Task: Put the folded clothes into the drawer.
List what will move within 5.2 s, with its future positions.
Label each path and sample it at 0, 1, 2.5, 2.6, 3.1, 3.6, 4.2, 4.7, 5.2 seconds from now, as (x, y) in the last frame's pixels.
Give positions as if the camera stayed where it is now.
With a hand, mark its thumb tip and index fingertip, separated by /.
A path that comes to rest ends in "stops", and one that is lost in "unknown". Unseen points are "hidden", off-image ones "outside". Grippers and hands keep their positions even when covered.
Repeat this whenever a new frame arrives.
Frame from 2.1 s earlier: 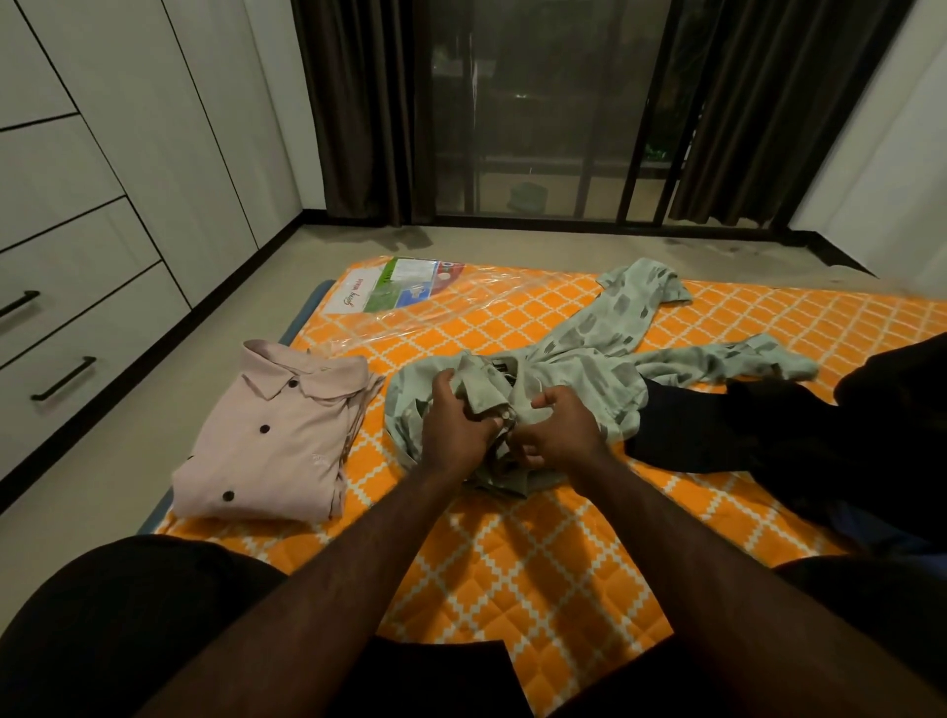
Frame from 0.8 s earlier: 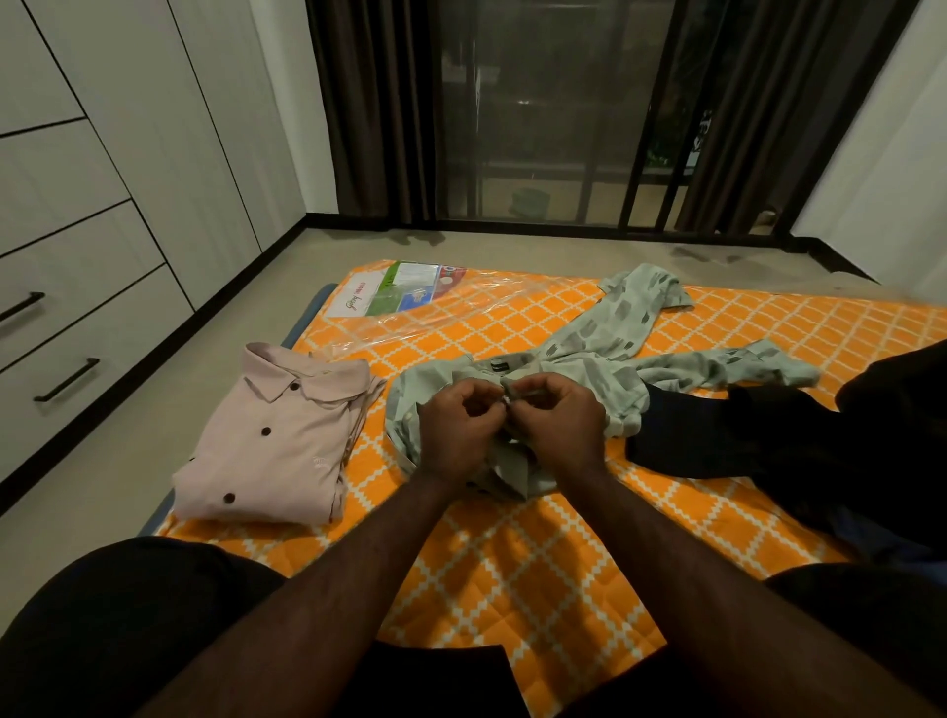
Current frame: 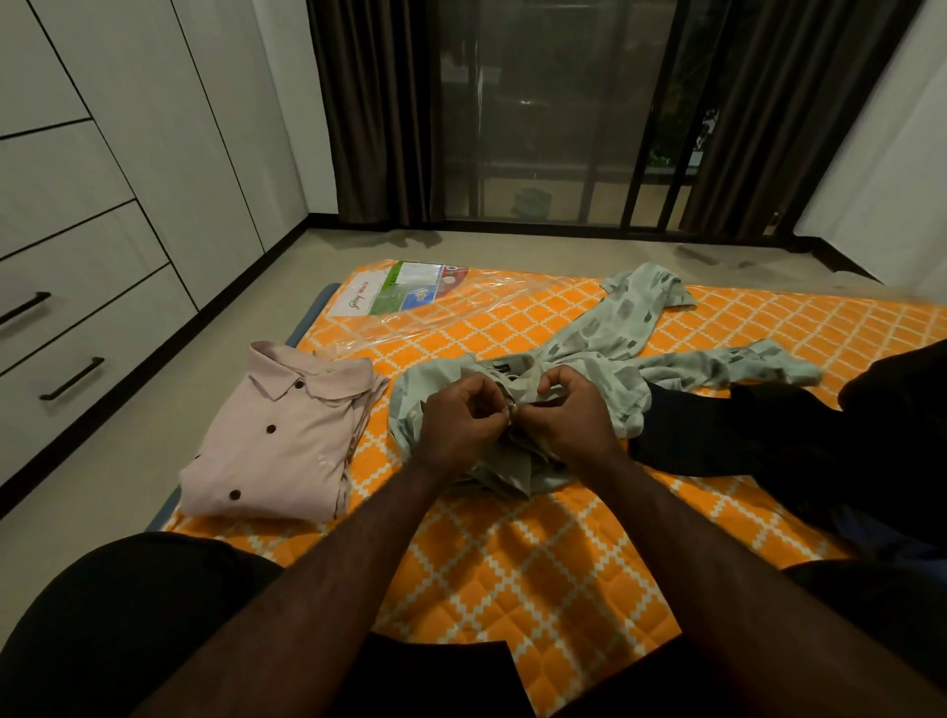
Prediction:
light green patterned shirt: (543, 367) (536, 373) (535, 372) (535, 372) (523, 383) (521, 386) (528, 388) (530, 388) (526, 375)
left hand: (504, 414)/(500, 410) (508, 412)/(510, 411) (505, 400)/(510, 392) (503, 402)/(508, 393) (493, 391)/(505, 381) (495, 421)/(492, 390) (473, 388)/(467, 343) (458, 465)/(445, 473) (473, 394)/(454, 401)
right hand: (517, 414)/(541, 398) (523, 416)/(545, 406) (502, 421)/(510, 392) (500, 427)/(513, 399) (502, 420)/(512, 385) (534, 391)/(529, 378) (514, 447)/(521, 435) (513, 439)/(512, 435) (486, 414)/(480, 415)

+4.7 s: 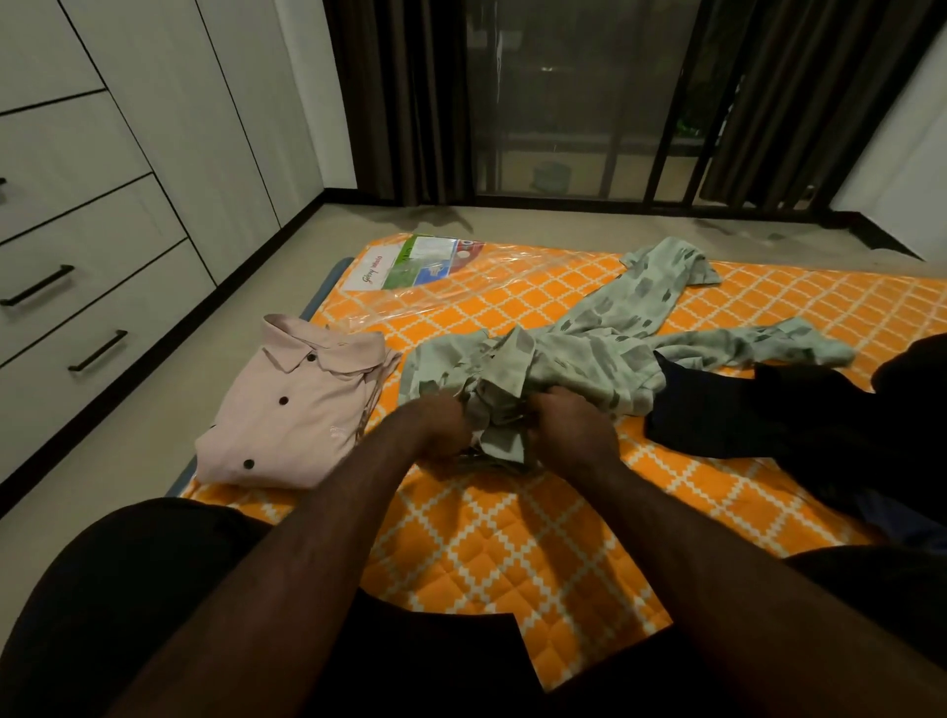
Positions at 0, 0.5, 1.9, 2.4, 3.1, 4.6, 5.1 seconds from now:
left hand: (470, 440)/(456, 448) (485, 369)/(466, 375) (498, 380)/(488, 365) (503, 394)/(503, 376) (467, 379)/(443, 383) (500, 385)/(492, 379) (501, 387)/(496, 372)
right hand: (525, 416)/(525, 412) (498, 390)/(493, 391) (520, 393)/(519, 384) (513, 384)/(517, 408) (524, 375)/(523, 383) (513, 384)/(514, 380) (511, 388)/(516, 386)

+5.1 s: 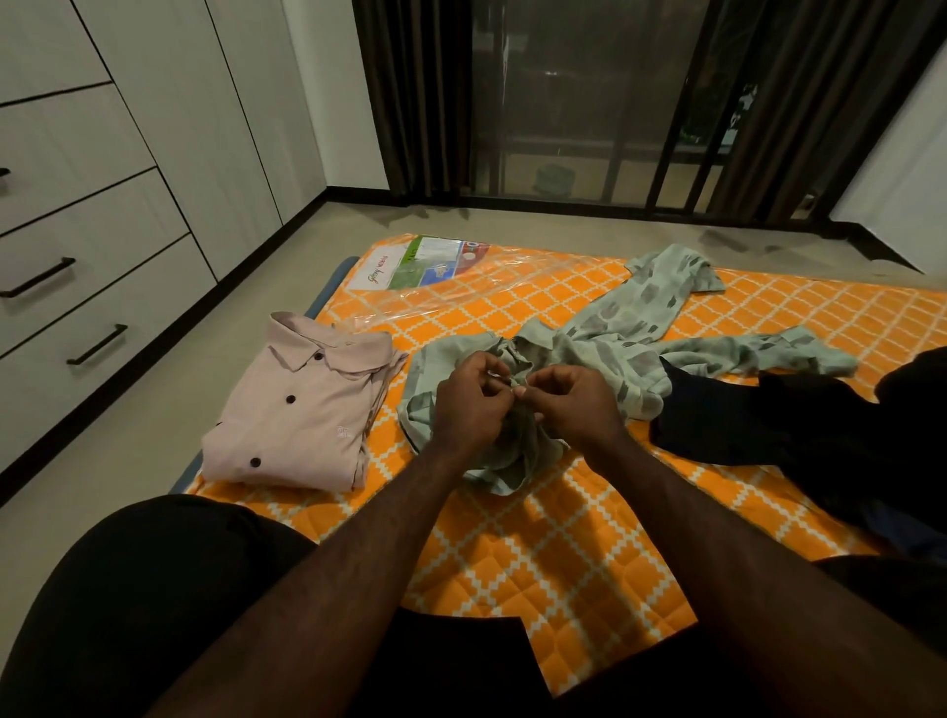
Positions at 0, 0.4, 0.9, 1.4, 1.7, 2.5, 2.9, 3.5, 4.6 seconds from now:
left hand: (511, 389)/(506, 374) (510, 407)/(533, 384) (505, 396)/(516, 393) (512, 386)/(526, 377) (506, 377)/(518, 371) (515, 380)/(507, 365) (545, 431)/(538, 434) (513, 392)/(503, 391) (524, 407)/(528, 388)
right hand: (521, 390)/(526, 388) (526, 403)/(518, 391) (520, 388)/(508, 385) (531, 380)/(537, 390) (539, 386)/(521, 371) (543, 372)/(538, 375) (568, 358)/(565, 359) (539, 403)/(553, 368) (538, 400)/(548, 383)

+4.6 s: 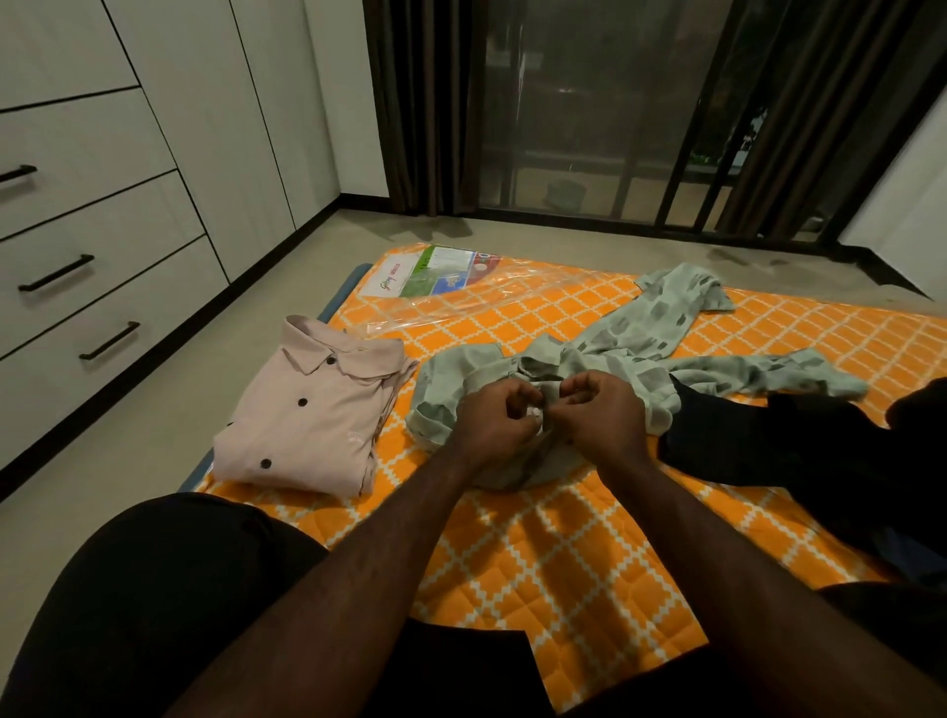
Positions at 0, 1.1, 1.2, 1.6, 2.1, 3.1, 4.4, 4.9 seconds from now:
left hand: (534, 419)/(539, 401) (524, 410)/(518, 403) (527, 410)/(520, 404) (529, 405)/(523, 400) (528, 404)/(549, 384) (532, 400)/(529, 395) (532, 429)/(526, 397) (533, 452)/(515, 344)
right hand: (548, 412)/(559, 396) (542, 420)/(549, 397) (537, 420)/(547, 394) (536, 414)/(549, 393) (538, 411)/(549, 389) (534, 406)/(544, 388) (562, 407)/(562, 411) (541, 399)/(545, 447)

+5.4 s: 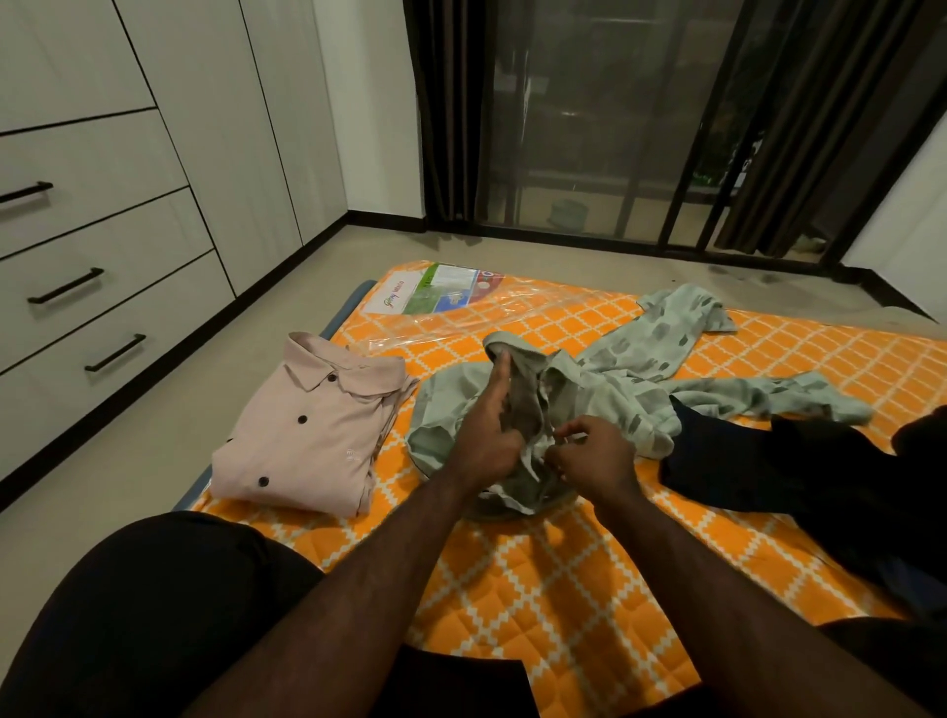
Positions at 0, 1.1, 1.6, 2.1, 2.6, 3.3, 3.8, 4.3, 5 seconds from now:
left hand: (531, 429)/(505, 348) (500, 487)/(496, 479) (533, 467)/(534, 385) (527, 450)/(519, 441) (520, 445)/(528, 431) (521, 432)/(528, 443) (532, 429)/(542, 428) (531, 469)/(542, 458) (535, 461)/(537, 449)
right hand: (546, 456)/(554, 439) (515, 500)/(526, 502) (529, 448)/(517, 421) (547, 462)/(532, 443) (541, 480)/(531, 431) (550, 451)/(541, 444) (563, 450)/(567, 428) (550, 497)/(548, 485) (557, 463)/(576, 451)

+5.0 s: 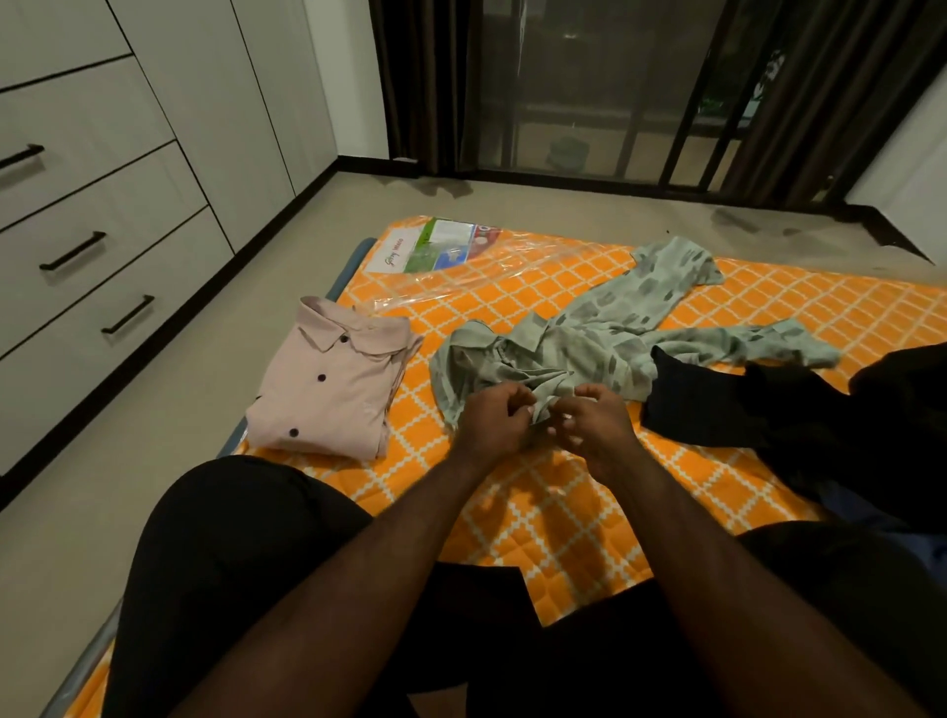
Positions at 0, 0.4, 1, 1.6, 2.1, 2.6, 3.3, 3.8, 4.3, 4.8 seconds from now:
light green patterned shirt: (559, 360) (546, 336) stops
left hand: (529, 409)/(531, 399) (526, 382)/(523, 375) (528, 371)/(529, 366) (529, 376)/(527, 369) (523, 375)/(519, 355) (525, 383)/(525, 375) (519, 372)/(523, 363) (538, 358)/(527, 372) (522, 359)/(521, 368) (542, 361)/(525, 368)
right hand: (548, 410)/(565, 400) (537, 383)/(548, 357) (537, 378)/(550, 363) (536, 382)/(547, 367) (529, 378)/(540, 368) (528, 386)/(538, 376) (534, 374)/(544, 362) (543, 365)/(559, 371) (537, 367)/(557, 361) (543, 364)/(557, 361)

